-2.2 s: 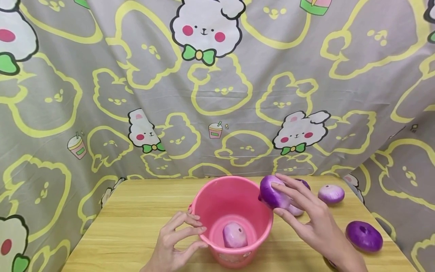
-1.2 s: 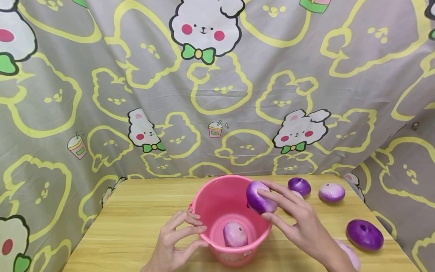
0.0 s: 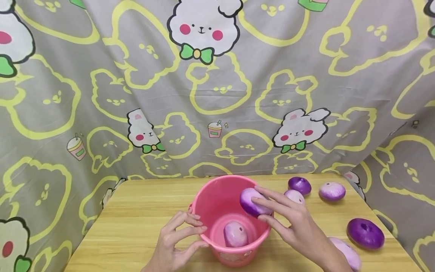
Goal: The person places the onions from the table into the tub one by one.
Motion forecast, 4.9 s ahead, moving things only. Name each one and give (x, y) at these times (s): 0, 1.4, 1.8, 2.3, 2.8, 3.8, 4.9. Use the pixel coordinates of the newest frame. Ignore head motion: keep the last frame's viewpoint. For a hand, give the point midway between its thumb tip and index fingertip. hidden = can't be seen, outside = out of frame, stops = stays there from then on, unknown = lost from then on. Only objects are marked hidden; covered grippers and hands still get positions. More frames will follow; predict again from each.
purple and white onion: (255, 202) (242, 228) stops
purple and white onion: (347, 254) (347, 254) (347, 254) (347, 254) (347, 254) (335, 254) (338, 253)
right hand: (258, 211) (273, 217) (283, 220) (298, 228) (307, 234) (325, 255) (332, 258)

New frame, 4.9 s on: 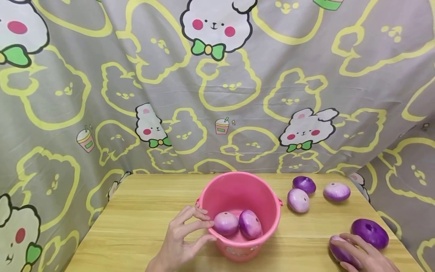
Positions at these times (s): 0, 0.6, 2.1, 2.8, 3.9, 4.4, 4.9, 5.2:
purple and white onion: (346, 252) (346, 251) (342, 238) (341, 234) (333, 221) (328, 214) (325, 209) (325, 206)
right hand: (337, 257) (336, 256) (334, 243) (334, 237) (327, 225) (322, 217) (322, 212) (319, 209)

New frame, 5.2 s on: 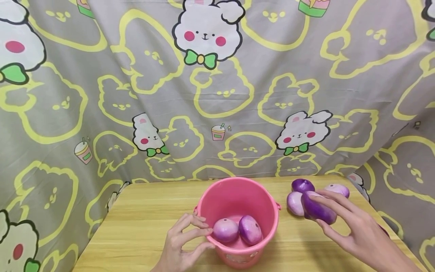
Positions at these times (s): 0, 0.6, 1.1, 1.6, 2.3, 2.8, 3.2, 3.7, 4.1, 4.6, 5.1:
purple and white onion: (319, 208) (314, 199) (310, 194) (307, 195) (301, 191) (290, 191) (284, 193) (274, 198) (267, 202) (258, 207) (253, 211)
right hand: (315, 211) (313, 203) (310, 200) (307, 198) (302, 198) (290, 197) (285, 199) (275, 205) (268, 210) (260, 214) (257, 216)

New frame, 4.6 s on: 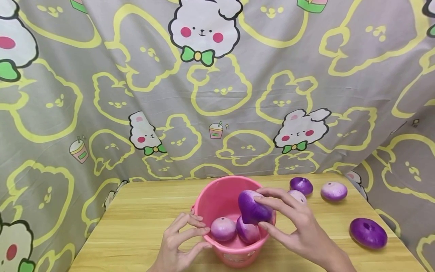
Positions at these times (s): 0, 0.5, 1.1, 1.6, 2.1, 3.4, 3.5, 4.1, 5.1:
purple and white onion: (256, 207) (250, 211) (247, 214) (244, 219) (241, 223) (235, 244) stops
right hand: (257, 214) (254, 216) (251, 218) (247, 223) (244, 227) (251, 224) (253, 223) (268, 210) (285, 198)

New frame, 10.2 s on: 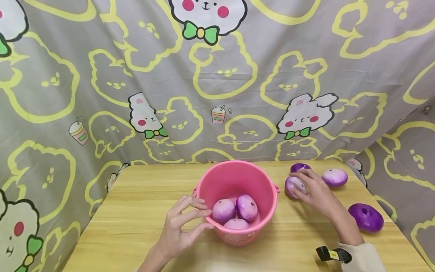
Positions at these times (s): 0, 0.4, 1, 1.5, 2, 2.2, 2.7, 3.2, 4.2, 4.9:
purple and white onion: (296, 187) (296, 187) (296, 187) (296, 187) (296, 187) (296, 187) (296, 187) (296, 183) (297, 177) (298, 176)

